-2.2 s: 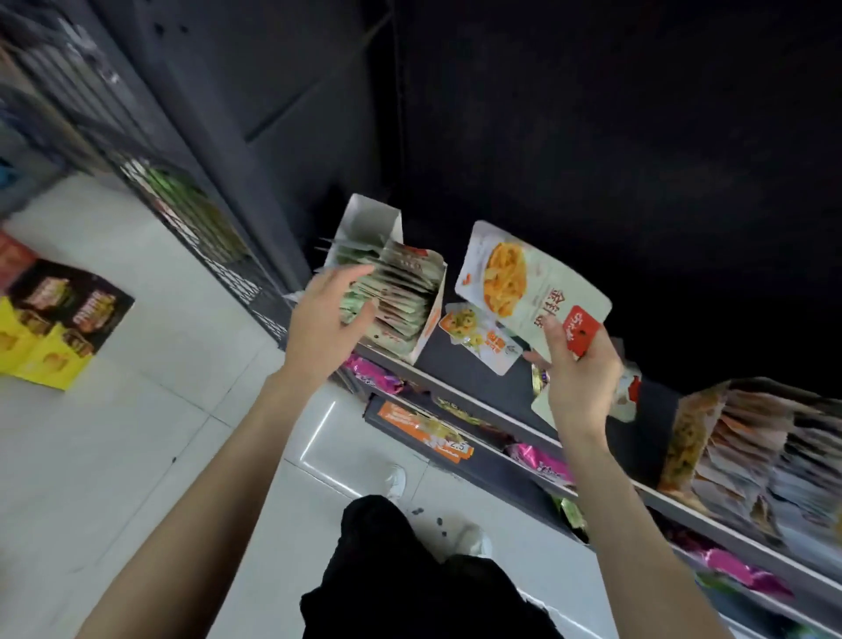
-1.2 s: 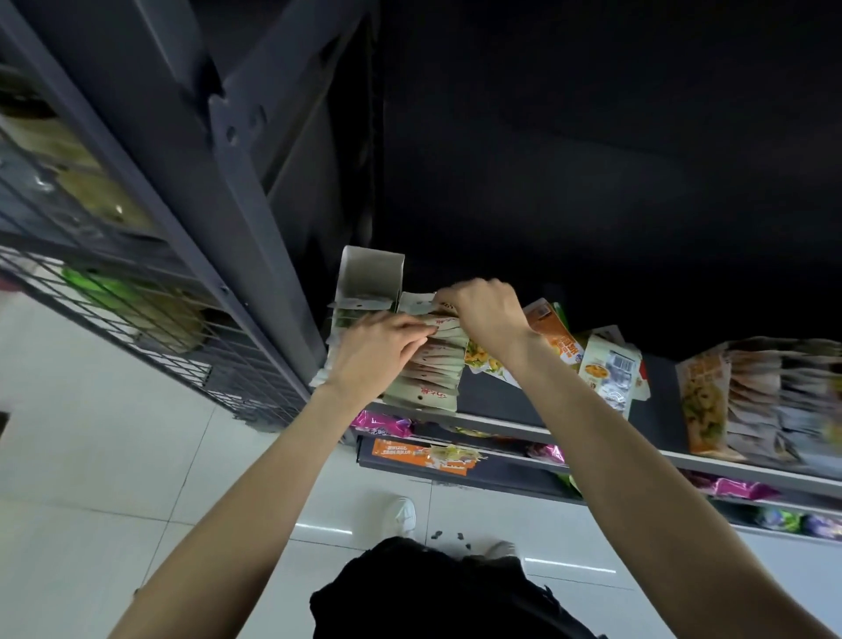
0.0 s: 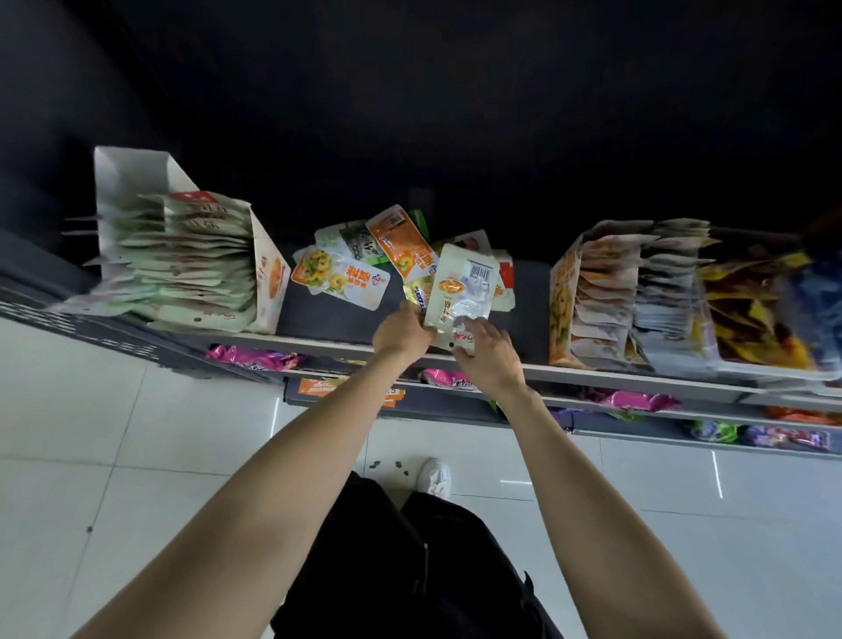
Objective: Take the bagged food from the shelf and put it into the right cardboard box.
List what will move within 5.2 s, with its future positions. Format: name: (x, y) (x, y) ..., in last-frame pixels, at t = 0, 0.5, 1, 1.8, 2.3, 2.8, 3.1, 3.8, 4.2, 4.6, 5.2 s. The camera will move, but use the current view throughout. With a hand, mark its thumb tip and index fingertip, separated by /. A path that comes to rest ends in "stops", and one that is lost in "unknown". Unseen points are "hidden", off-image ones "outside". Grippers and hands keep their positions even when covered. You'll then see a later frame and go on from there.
pale green enoki mushroom pouch: (462, 295) (450, 305) (320, 200) (162, 139) (171, 199) (182, 208) (187, 210) (194, 199) stops
orange and white snack packet: (341, 277) (341, 277) (341, 277) (341, 277) (341, 277) (341, 277) (340, 276) (338, 275) (353, 296) (351, 300) (495, 318)
left hand: (434, 326)/(415, 313) (380, 269)/(389, 279) (142, 233)/(141, 206) (149, 233)/(180, 234) (172, 247)/(179, 237) (165, 255)/(176, 242) (139, 229)/(161, 224) (359, 311)/(353, 273) (376, 309)/(385, 276) (377, 294)/(379, 274) (443, 313)/(447, 302)
right hand: (454, 347)/(460, 316) (480, 299)/(487, 309) (355, 215)/(353, 213) (194, 108)/(219, 132) (204, 175)/(180, 174) (214, 197)/(178, 185) (208, 203)/(174, 182) (432, 326)/(434, 286) (453, 337)/(451, 314) (450, 336)/(452, 315) (526, 319)/(539, 316)

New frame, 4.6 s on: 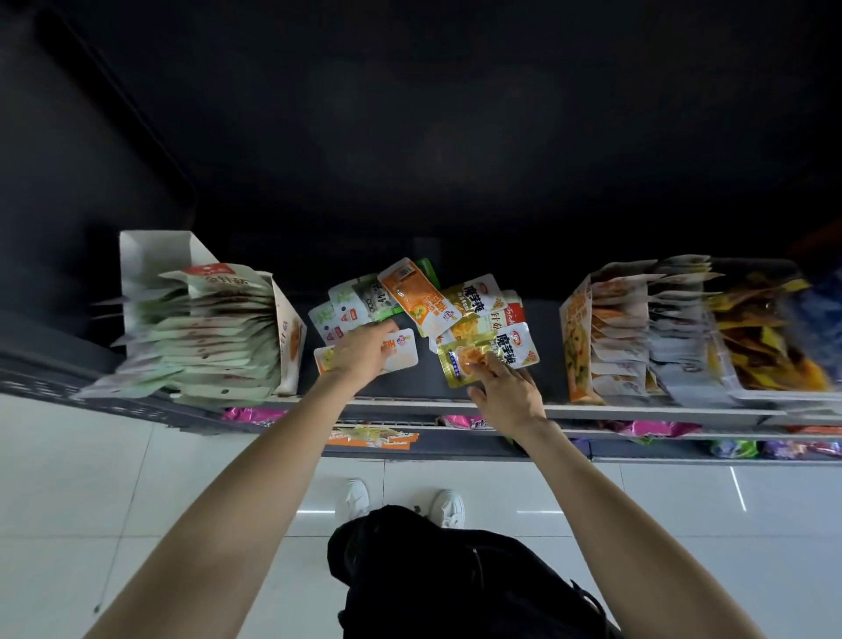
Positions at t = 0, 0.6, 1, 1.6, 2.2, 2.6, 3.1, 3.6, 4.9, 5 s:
orange and white snack packet: (367, 353) (520, 369) (722, 314) (660, 317) (613, 322) hidden hidden hidden hidden hidden
orange and white snack packet: (418, 296) (418, 296) (418, 296) (418, 296) (418, 296) (418, 296) (419, 297) (436, 295) (683, 313) (689, 313)
left hand: (394, 346)/(393, 326) (469, 369)/(471, 357) (610, 324)/(591, 296) (618, 335)/(612, 325) (620, 333)/(613, 330) (578, 330)/(574, 318) (444, 342)/(430, 307) (427, 301)/(426, 299) (664, 305)/(647, 301) (668, 304)/(654, 299)
right hand: (469, 382)/(468, 360) (552, 370)/(564, 366) (786, 339)/(771, 318) (732, 313)/(704, 293) (660, 323)/(639, 312) (648, 336)/(645, 318) (484, 363)/(477, 327) (482, 335)/(493, 284) (749, 300)/(733, 295) (763, 301)/(745, 293)

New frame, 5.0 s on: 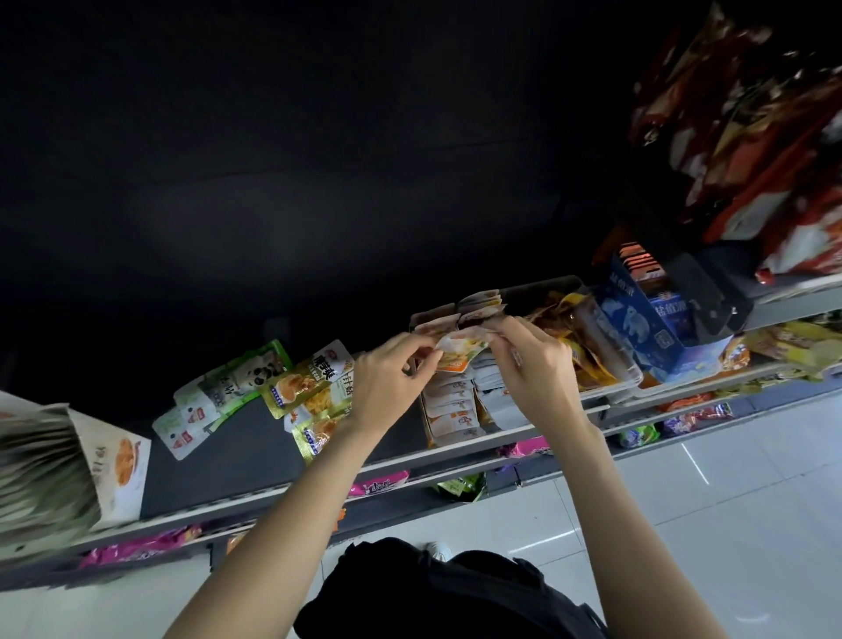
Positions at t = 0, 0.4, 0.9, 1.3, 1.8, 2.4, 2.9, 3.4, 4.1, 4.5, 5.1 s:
orange and white snack packet: (459, 349) (454, 353) (439, 346) (439, 345) hidden hidden hidden hidden hidden hidden hidden
yellow konjac snack packet: (321, 436) (321, 436) (321, 436) (321, 436) (321, 436) (335, 430) (383, 416) (536, 353) (499, 337) hidden hidden
left hand: (439, 346)/(434, 342) (434, 351)/(433, 350) (426, 334)/(419, 330) (420, 349)/(420, 347) (330, 390)/(327, 395) (321, 430)/(320, 421) (357, 399)/(358, 392) (461, 377)/(462, 359) (448, 380)/(455, 368) (398, 409)/(394, 409) (326, 449)/(312, 404)
right hand: (498, 329)/(487, 325) (486, 356)/(472, 352) (451, 334)/(436, 326) (468, 356)/(445, 343) (399, 391)/(381, 383) (357, 433)/(365, 378) (411, 426)/(412, 411) (587, 369)/(557, 348) (523, 364)/(504, 353) (465, 404)/(444, 396) (348, 443)/(339, 432)

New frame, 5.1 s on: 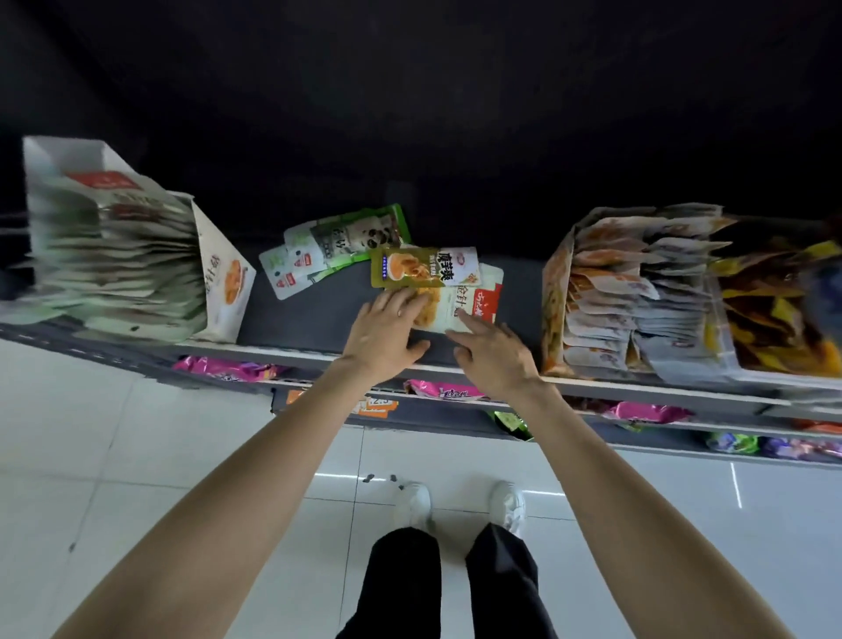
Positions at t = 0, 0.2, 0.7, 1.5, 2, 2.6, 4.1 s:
pale green enoki mushroom pouch: (450, 303) (443, 321) (454, 321) (213, 196) (107, 157) (96, 195) (142, 198)
pale green enoki mushroom pouch: hidden (477, 291) (477, 291) (477, 291) (477, 291) (477, 291) (437, 316)
left hand: (430, 339)/(426, 286) (442, 354)/(441, 286) (437, 308)/(437, 292) (52, 274)/(16, 210) (116, 262)/(116, 207) (90, 266)/(111, 232) (419, 351)/(432, 298)
right hand: (456, 341)/(445, 326) (468, 346)/(465, 359) (485, 323)/(500, 316) (232, 208)/(270, 181) (144, 154)/(146, 137) (126, 183)/(91, 162) (446, 349)/(435, 349)

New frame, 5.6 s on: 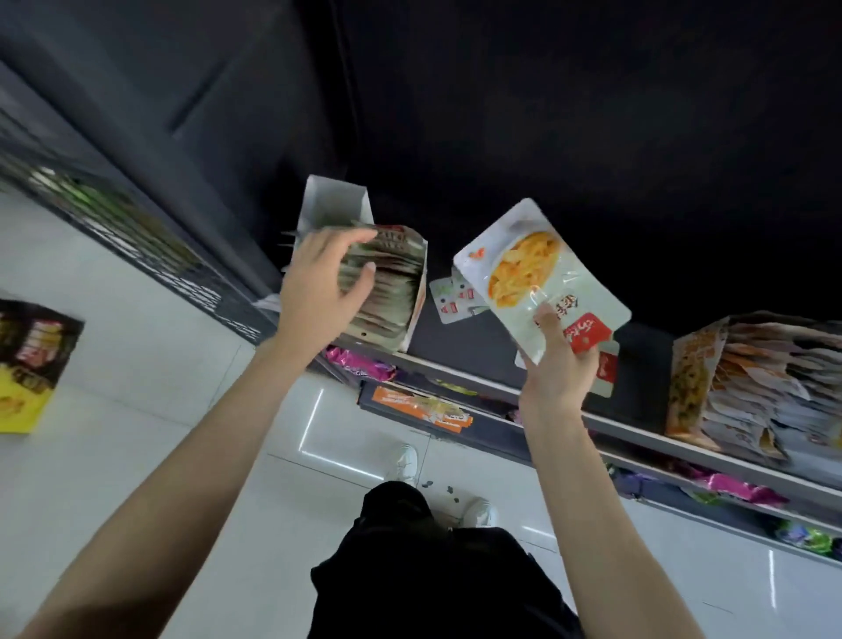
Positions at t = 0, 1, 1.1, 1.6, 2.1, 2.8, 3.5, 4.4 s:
pale green enoki mushroom pouch: (541, 281) (366, 232) (362, 235) (369, 235) (387, 234) stops
green panda snack pouch: (470, 290) (470, 290) (470, 290) (470, 290) (470, 290) (496, 304) (478, 362) (311, 204)
left hand: (371, 262)/(367, 231) (379, 300)/(373, 260) (375, 296)/(373, 259) (369, 285)/(369, 254) (494, 331)/(497, 308) (495, 339)/(466, 295) (491, 311)/(501, 302) (310, 260)/(318, 225)
right hand: (542, 306)/(565, 298) (403, 226)/(371, 207) (386, 240)/(362, 220) (400, 234)/(381, 226) (533, 357)/(528, 335) (534, 372)/(530, 352) (486, 358)/(493, 316) (328, 193)/(321, 185)

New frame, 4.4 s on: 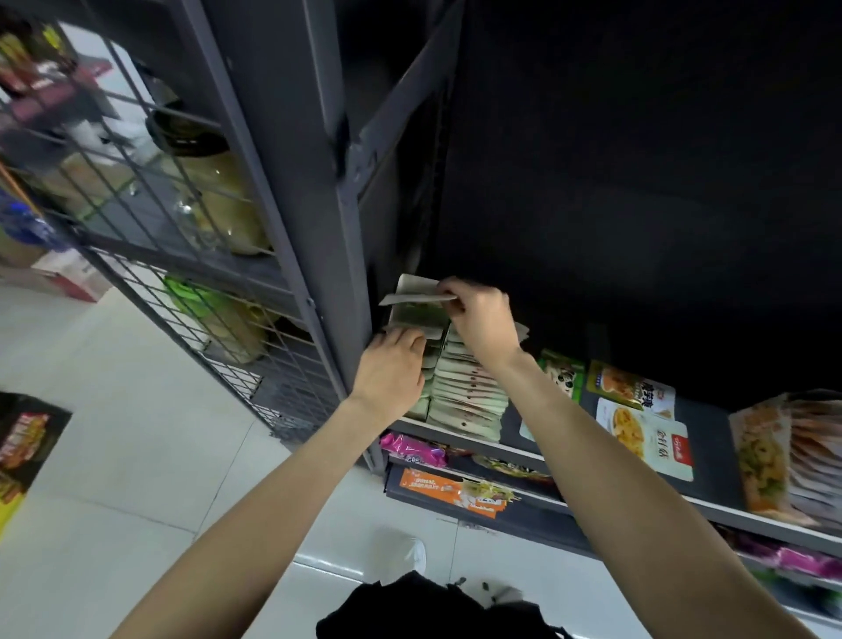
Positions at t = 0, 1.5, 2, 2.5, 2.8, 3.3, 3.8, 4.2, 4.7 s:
green panda snack pouch: (421, 304) (416, 322) (416, 322) (416, 322) (416, 322) hidden hidden hidden hidden
green panda snack pouch: (555, 386) (555, 386) (557, 398) (572, 397) (613, 425) (522, 249) (410, 302) (417, 308) (417, 308)
left hand: (423, 356)/(426, 322) (545, 400)/(528, 406) (563, 438)/(518, 386) (562, 413)/(548, 403) (618, 417)/(619, 405) (414, 354)/(423, 349) (415, 369)/(420, 348) (429, 350)/(435, 344) (597, 438)/(590, 414)
right hand: (447, 296)/(440, 289) (613, 410)/(601, 401) (618, 464)/(609, 446) (617, 452)/(612, 415) (614, 424)/(616, 410) (536, 268)/(539, 264) (435, 288)/(430, 283) (454, 316)/(453, 293) (640, 460)/(641, 441)

